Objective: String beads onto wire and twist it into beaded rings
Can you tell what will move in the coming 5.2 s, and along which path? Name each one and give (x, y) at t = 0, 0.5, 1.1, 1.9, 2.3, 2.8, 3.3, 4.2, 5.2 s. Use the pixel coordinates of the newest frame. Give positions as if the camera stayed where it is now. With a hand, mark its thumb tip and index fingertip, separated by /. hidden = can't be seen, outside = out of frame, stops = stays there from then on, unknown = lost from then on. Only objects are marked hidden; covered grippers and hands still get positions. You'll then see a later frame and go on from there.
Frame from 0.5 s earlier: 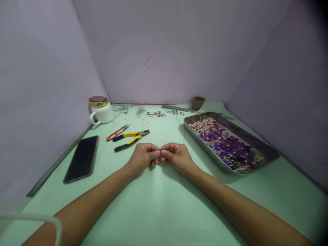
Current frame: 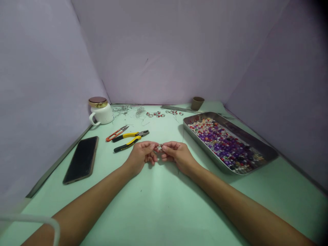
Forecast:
small beaded wire ring: (159, 147) (159, 148) (161, 154) (157, 145) (156, 145) (154, 144) (156, 149) (155, 148) (159, 149)
left hand: (157, 145)/(159, 147) (159, 148)/(157, 150) (159, 155)/(161, 157) (156, 145)/(155, 150) (155, 144)/(154, 149) (153, 144)/(154, 148) (155, 151)/(157, 153) (153, 153)/(153, 151) (158, 154)/(160, 149)
right hand: (160, 147)/(162, 148) (167, 139)/(165, 141) (166, 155)/(160, 154) (162, 146)/(160, 145) (160, 149)/(160, 144) (168, 148)/(171, 153) (154, 185)/(161, 187) (154, 181)/(153, 183) (146, 189)/(148, 176)

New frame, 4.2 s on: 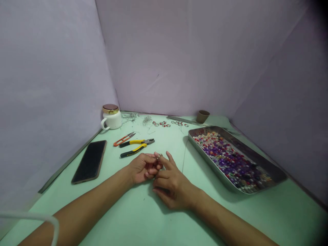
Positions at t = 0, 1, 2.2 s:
small beaded wire ring: (160, 156) (165, 159) (178, 155)
left hand: (158, 161)/(159, 160) (164, 163)/(165, 158) (162, 159)/(164, 153)
right hand: (158, 190)/(157, 192) (150, 197)/(152, 185) (157, 171)/(168, 152)

